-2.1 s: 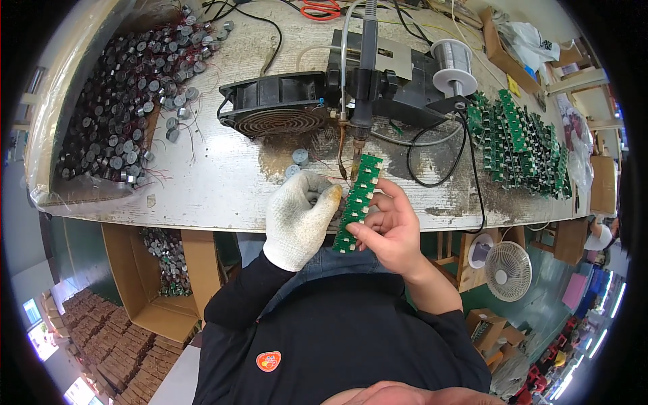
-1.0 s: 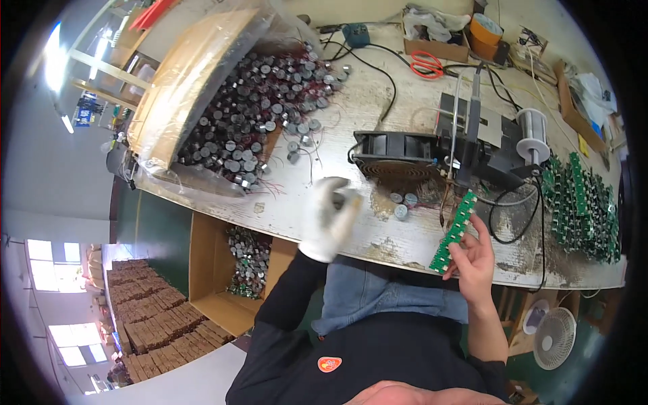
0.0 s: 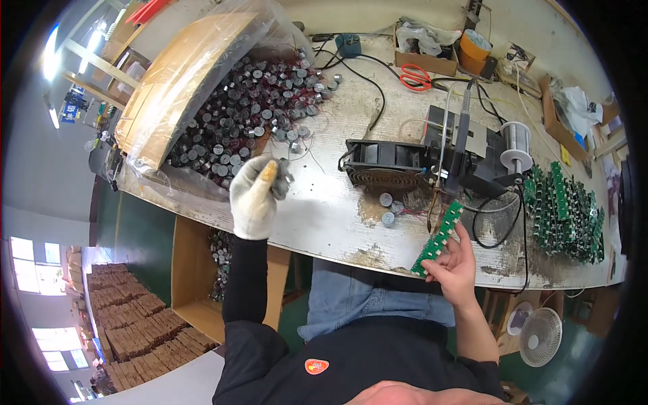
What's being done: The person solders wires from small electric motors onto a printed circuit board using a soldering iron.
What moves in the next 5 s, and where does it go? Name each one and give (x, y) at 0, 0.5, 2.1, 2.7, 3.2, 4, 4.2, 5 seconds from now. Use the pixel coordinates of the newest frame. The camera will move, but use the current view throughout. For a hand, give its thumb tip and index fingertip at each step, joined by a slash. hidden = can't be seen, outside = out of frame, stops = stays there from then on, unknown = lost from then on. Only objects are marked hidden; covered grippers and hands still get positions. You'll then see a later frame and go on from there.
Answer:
small round silver motor: (283, 177) hidden hidden hidden hidden hidden (379, 207) (379, 207)
small round silver motor: (286, 164) (286, 164) (286, 164) (286, 164) (286, 164) (286, 164) (286, 164) (299, 212)
left hand: (270, 164)/(275, 161) (346, 211)/(349, 208) (415, 239)/(416, 240) (417, 243)/(417, 244) (420, 243)/(418, 243) (391, 243)/(385, 227) (322, 184)/(309, 170) (295, 207)/(291, 195)

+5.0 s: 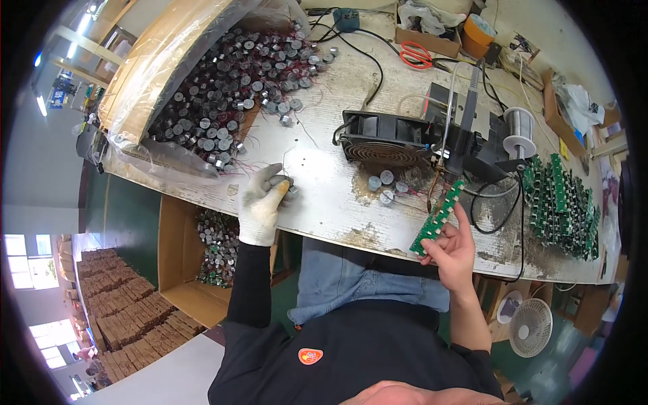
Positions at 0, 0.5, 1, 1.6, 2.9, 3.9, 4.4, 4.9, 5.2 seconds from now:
small round silver motor: (290, 188) (307, 195) (339, 190) (384, 207) (384, 204) (384, 203) (383, 200) stops
left hand: (285, 182)/(281, 170) (290, 174)/(301, 174) (355, 202)/(355, 193) (410, 233)/(409, 231) (410, 230)/(409, 233) (408, 222)/(407, 229) (381, 231)/(382, 197) (252, 171)/(243, 160) (241, 172)/(242, 166)

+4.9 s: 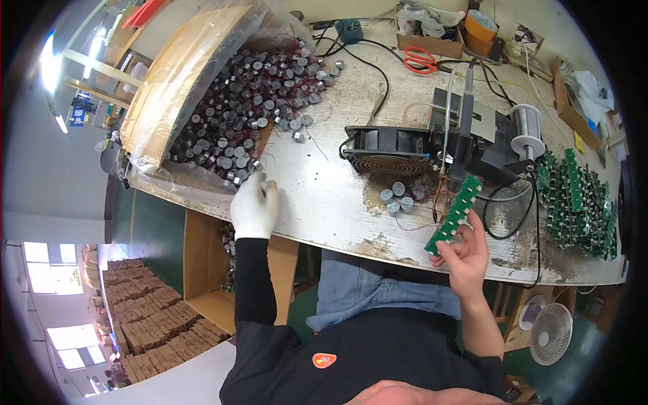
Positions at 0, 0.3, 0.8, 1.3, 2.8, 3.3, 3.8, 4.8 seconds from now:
small round silver motor: hidden hidden hidden hidden (317, 187) (375, 213) hidden hidden
left hand: (270, 186)/(261, 175) (260, 187)/(261, 181) (301, 202)/(301, 199) (252, 199)/(243, 180) (306, 183)/(305, 173) (381, 228)/(380, 220) (417, 244)/(417, 240) (422, 235)/(419, 235)

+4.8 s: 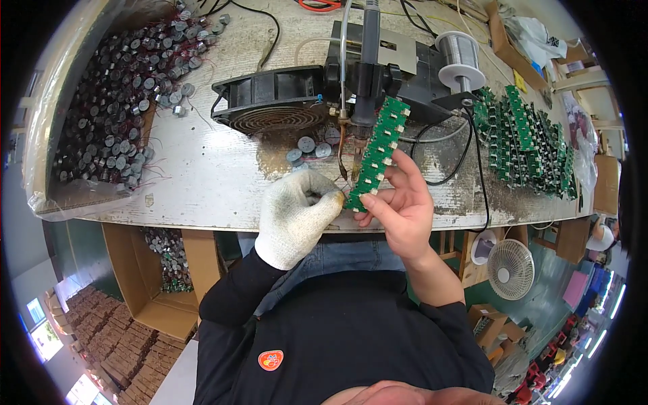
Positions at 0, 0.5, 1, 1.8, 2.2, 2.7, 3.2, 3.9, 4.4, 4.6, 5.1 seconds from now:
small round silver motor: (179, 111) (179, 111) (179, 111) (179, 111) (179, 111) (179, 112) (187, 152) (234, 164) (285, 186) (289, 186) (290, 183)
left hand: (336, 195)/(333, 195) (338, 199)/(334, 197) (336, 198)/(335, 196) (332, 202)/(329, 200) (307, 207)/(298, 191) (191, 122)/(177, 116) (177, 142)/(168, 132) (261, 189)/(261, 180) (330, 203)/(329, 195) (335, 205)/(336, 198) (332, 195)/(334, 196)

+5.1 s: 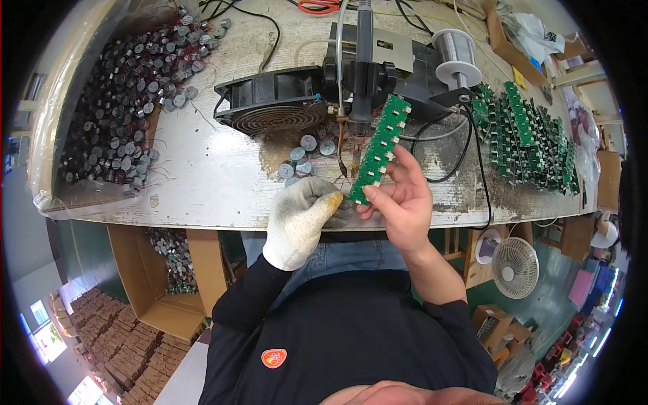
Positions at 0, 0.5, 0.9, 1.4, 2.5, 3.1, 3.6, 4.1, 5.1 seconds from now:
green circuit board strip: (380, 150) (383, 144) (385, 144) (380, 148) (381, 145) (389, 188) (366, 277) (210, 234) (168, 180)
small round silver motor: (308, 143) (308, 143) (308, 143) (308, 143) (308, 143) (323, 140) hidden hidden hidden
small round silver motor: (327, 148) (327, 148) (327, 148) (327, 148) (327, 148) (342, 142) hidden hidden hidden
small round silver motor: (298, 154) (298, 154) (298, 154) (298, 154) (298, 154) (313, 154) hidden hidden hidden
small round silver motor: (304, 167) (304, 167) hidden hidden hidden (329, 182) hidden hidden hidden
small round silver motor: (287, 170) (287, 170) (287, 170) (287, 170) (287, 170) (309, 179) hidden hidden hidden
small round silver motor: (293, 182) hidden hidden hidden hidden (315, 207) hidden hidden hidden
left hand: (334, 194)/(337, 195) (334, 185)/(339, 188) (335, 184)/(339, 187) (333, 189)/(336, 192) (339, 194)/(341, 192) (338, 238)/(331, 219) (374, 274)/(374, 257) (230, 242)/(227, 216) (190, 183)/(195, 171)
right hand: (371, 191)/(389, 144) (374, 185)/(394, 138) (375, 185)/(396, 139) (372, 190)/(391, 142) (371, 189)/(390, 141) (385, 224)/(391, 187) (391, 296)/(407, 266) (268, 218)/(266, 211) (208, 160)/(208, 168)

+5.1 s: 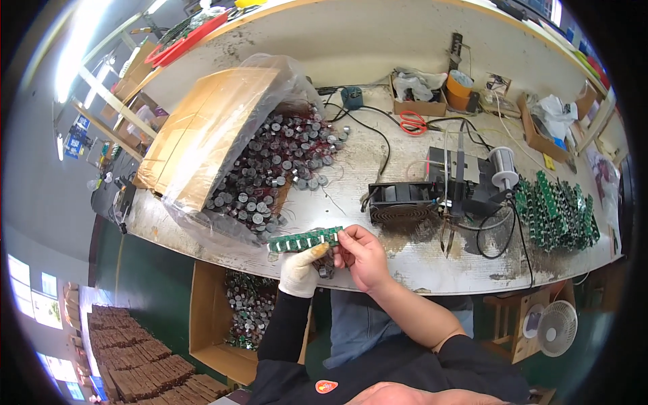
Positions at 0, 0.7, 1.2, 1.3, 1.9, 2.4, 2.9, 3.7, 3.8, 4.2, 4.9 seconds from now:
green circuit board strip: (305, 240) (307, 231) (307, 231) (304, 232) (307, 231) (309, 228) (312, 228) (304, 241) (304, 232) (216, 300) hidden
left hand: (324, 246)/(328, 239) (311, 239)/(307, 222) (305, 240)/(306, 228) (304, 240)/(309, 230) (294, 243)/(302, 228) (294, 243)/(295, 227) (297, 241)/(296, 228) (300, 253)/(314, 225) (306, 241)/(310, 229) (224, 298)/(227, 298) (266, 296)/(258, 292)
right hand: (344, 232)/(342, 238) (337, 219)/(329, 218) (328, 224)/(331, 214) (328, 223)/(329, 217) (320, 225)/(323, 219) (308, 228)/(319, 214) (308, 227)/(318, 215) (303, 276)/(319, 224) (332, 280)/(343, 233) (370, 329)/(361, 309) (381, 331)/(374, 318)

